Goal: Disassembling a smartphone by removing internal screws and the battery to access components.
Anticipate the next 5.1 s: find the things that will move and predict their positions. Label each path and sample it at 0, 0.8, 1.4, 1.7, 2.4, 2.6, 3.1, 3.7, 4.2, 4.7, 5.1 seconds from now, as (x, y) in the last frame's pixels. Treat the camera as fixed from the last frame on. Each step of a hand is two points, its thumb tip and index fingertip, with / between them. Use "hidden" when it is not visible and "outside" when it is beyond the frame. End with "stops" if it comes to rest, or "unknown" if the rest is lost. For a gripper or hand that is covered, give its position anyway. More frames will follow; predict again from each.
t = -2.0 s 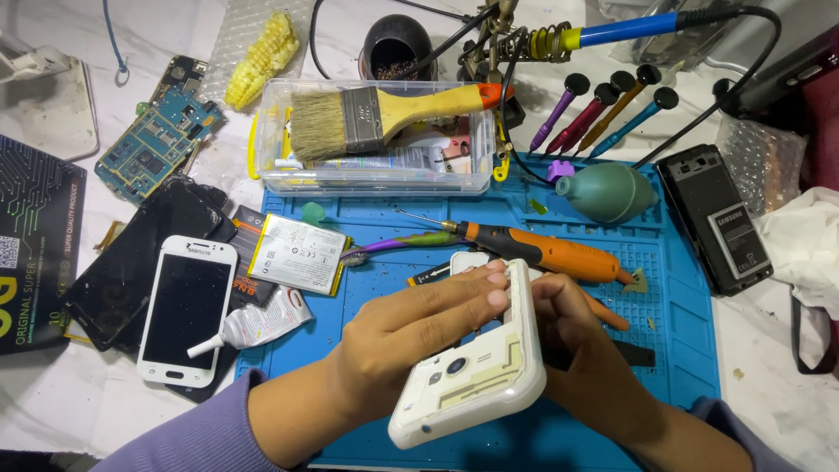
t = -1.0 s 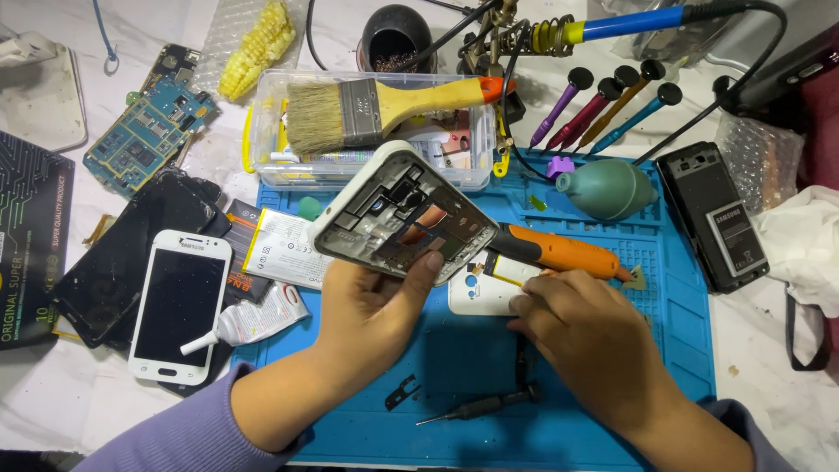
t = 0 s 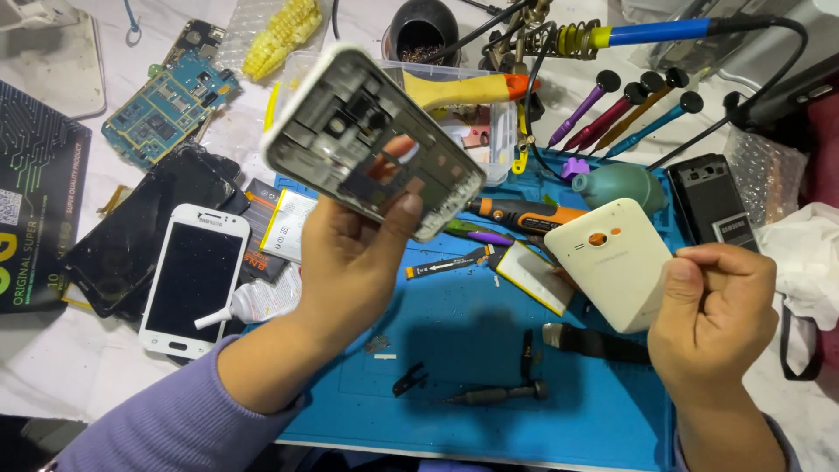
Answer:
white phone mid-frame: (375, 144) (45, 91) (415, 170) (420, 175) (451, 215) (460, 227) (462, 237) (438, 250) (440, 239) (456, 245) (448, 229)
white phone back cover: (616, 265) (523, 302) (533, 330) (545, 335) (509, 332) stops
black Samsung battery: (735, 231) (735, 231) (735, 231) (735, 231) (755, 243) (749, 246) (826, 217) (574, 340) (561, 367) (587, 324) (621, 308)
left hand: (415, 202)/(403, 149) (164, 111)/(76, 73) (439, 222)/(421, 172) (440, 223)/(413, 165) (460, 258)/(453, 202) (467, 263)/(464, 203) (459, 266)/(465, 204) (428, 244)/(485, 286) (430, 234)/(495, 258) (447, 257)/(490, 232) (440, 234)/(485, 225)
right hand: (686, 257)/(700, 254) (578, 292)/(571, 275) (543, 317)/(546, 273) (556, 298)/(574, 302) (749, 263)/(774, 231) (733, 269)/(773, 234) (817, 228)/outside (576, 346)/(548, 327) (546, 365)/(553, 354) (553, 359)/(588, 305) (643, 326)/(623, 174)

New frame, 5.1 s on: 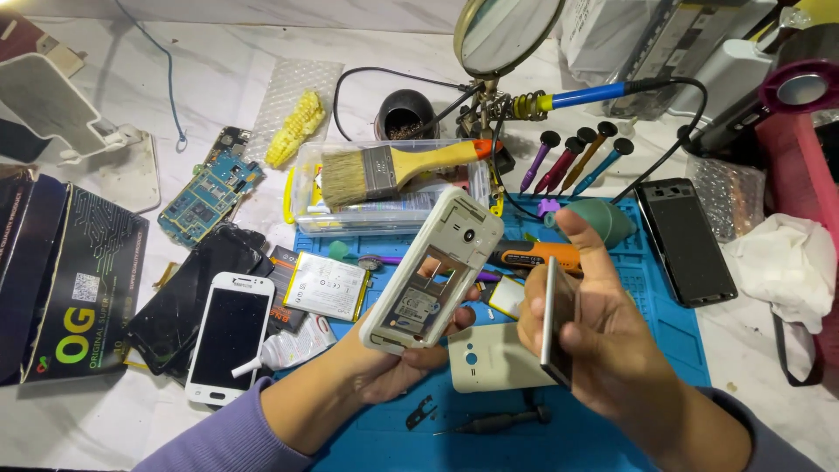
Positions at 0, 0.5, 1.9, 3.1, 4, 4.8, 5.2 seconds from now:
black Samsung battery: (558, 321) (549, 293) (548, 277) (528, 291) (522, 287) (524, 291) (523, 294)
left hand: (424, 278)/(463, 266) (441, 315)/(457, 264) (431, 290)/(442, 259) (432, 282)/(458, 274) (432, 296)/(444, 264) (436, 303)/(446, 271) (436, 310)/(446, 277)
right hand: (565, 332)/(555, 216) (562, 299)/(569, 280) (566, 293)/(598, 285) (548, 309)/(569, 299) (540, 307)/(562, 301) stops

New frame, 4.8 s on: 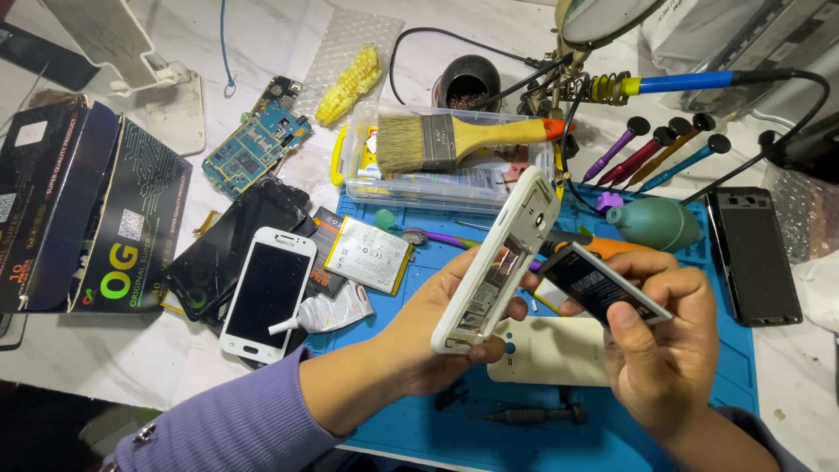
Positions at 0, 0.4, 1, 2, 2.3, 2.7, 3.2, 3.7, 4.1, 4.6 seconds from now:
white phone mid-frame: (498, 262) (502, 268) (515, 300) (538, 349) (536, 307) (536, 303) (533, 321) (530, 302) (526, 296) (532, 312)
black Samsung battery: (604, 288) (605, 292) (640, 345) (592, 421) (571, 324) (534, 331) (531, 347) (574, 338) (555, 338) (541, 336)
left hand: (499, 289)/(512, 256) (499, 296)/(513, 263) (517, 308)/(554, 319) (500, 381)/(552, 368) (529, 333)/(557, 316) (535, 317)/(558, 313) (539, 367)/(565, 339) (533, 340)/(559, 304) (541, 335)/(557, 299) (549, 343)/(566, 314)
right hand: (618, 312)/(646, 305) (620, 314)/(643, 310) (665, 370)/(684, 355) (642, 453)/(657, 428) (595, 331)/(641, 301) (546, 333)/(585, 299) (546, 350)/(587, 327) (566, 352)/(625, 340) (529, 390)/(562, 362) (512, 387)/(546, 346)

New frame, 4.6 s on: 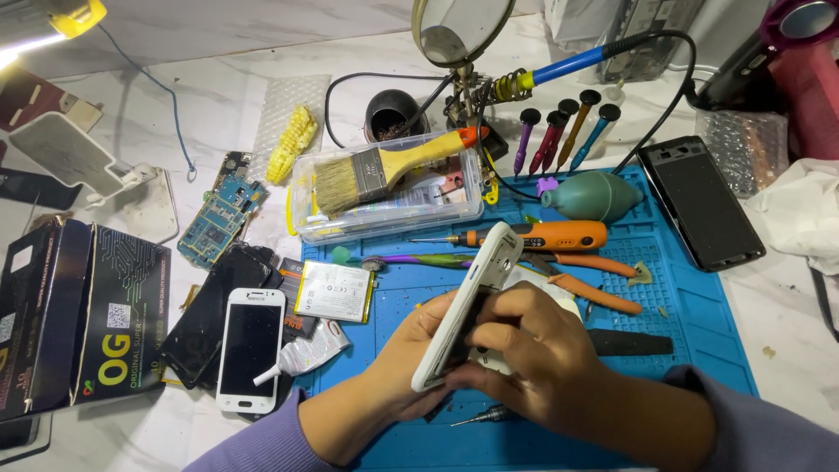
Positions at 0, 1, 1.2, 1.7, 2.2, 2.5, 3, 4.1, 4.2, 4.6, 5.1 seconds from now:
white phone mid-frame: (467, 307) (447, 273) (450, 272) (451, 277) (456, 300) (474, 314) (457, 296) (460, 270) (462, 272) (472, 283) (498, 299)
black Samsung battery: (465, 328) (491, 269) (504, 262) (463, 308) (457, 324) (473, 339) (467, 312) (671, 169) (696, 178) (676, 227) (670, 225)
left hand: (484, 332)/(500, 301) (456, 301)/(474, 266) (458, 304)/(473, 267) (460, 299)/(472, 279) (475, 334)/(487, 299) (488, 366)/(508, 308) (476, 329)/(480, 280) (445, 285)/(433, 238) (444, 285)/(432, 237) (451, 294)/(437, 245) (472, 323)/(451, 266)
right hand: (449, 381)/(469, 336) (534, 288)/(528, 275) (555, 254)/(548, 247) (469, 372)/(447, 360) (458, 362)/(443, 360) (447, 385)/(502, 292) (444, 358)/(482, 282) (720, 156)/(763, 115) (755, 149)/(741, 122) (678, 187)/(683, 138) (520, 314)/(504, 287)

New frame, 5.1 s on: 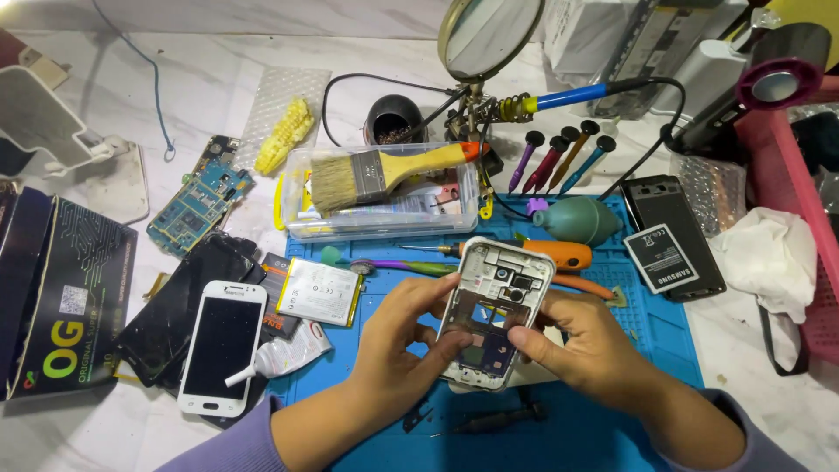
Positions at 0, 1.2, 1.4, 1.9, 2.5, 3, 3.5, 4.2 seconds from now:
white phone mid-frame: (494, 313) (498, 337) (488, 352) (488, 344) (498, 320) (503, 330) (491, 322) (495, 321)
left hand: (469, 335)/(455, 278) (467, 353)/(455, 345) (470, 348)/(468, 349) (459, 334)/(472, 339) (475, 360)/(466, 361) (476, 372)/(456, 372) (463, 355)/(465, 365) (463, 351)/(474, 359)
right hand: (514, 330)/(496, 302) (522, 341)/(494, 327) (510, 354)/(483, 328) (512, 345)/(489, 329) (513, 372)/(484, 349) (500, 384)/(467, 370) (501, 374)/(474, 368) (529, 348)/(480, 368)

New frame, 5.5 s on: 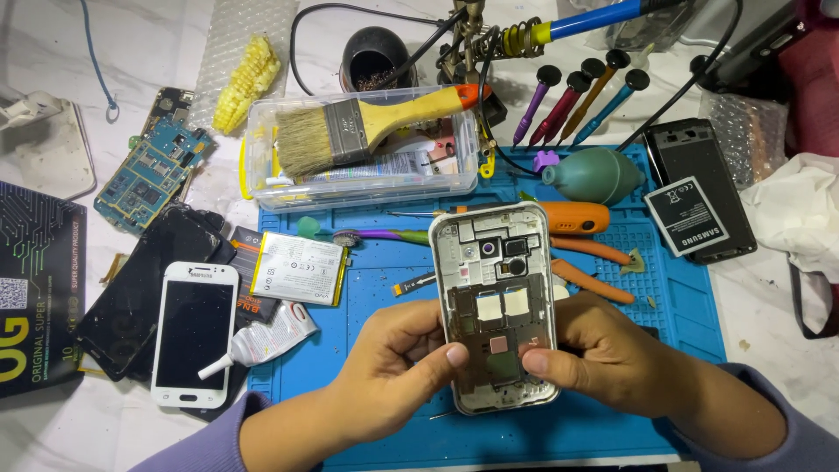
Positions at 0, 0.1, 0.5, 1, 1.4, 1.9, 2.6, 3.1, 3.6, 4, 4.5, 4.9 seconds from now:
left hand: (463, 350)/(488, 337) (462, 350)/(487, 338) (460, 346)/(482, 337) (441, 331)/(467, 356) (446, 330)/(476, 341) (473, 346)/(459, 348) (472, 344)/(438, 360) (471, 342)/(459, 343) (476, 353)/(491, 321) (481, 362)/(483, 371) (482, 365)/(479, 370) (478, 365)/(465, 376)
right hand: (526, 357)/(484, 365) (525, 359)/(484, 367) (518, 356)/(488, 364) (519, 359)/(531, 392) (525, 361)/(517, 378) (517, 354)/(519, 364) (507, 356)/(483, 350) (544, 332)/(528, 374) (554, 326)/(589, 364) (555, 328)/(581, 370) (514, 374)/(475, 366) (506, 372)/(468, 369)

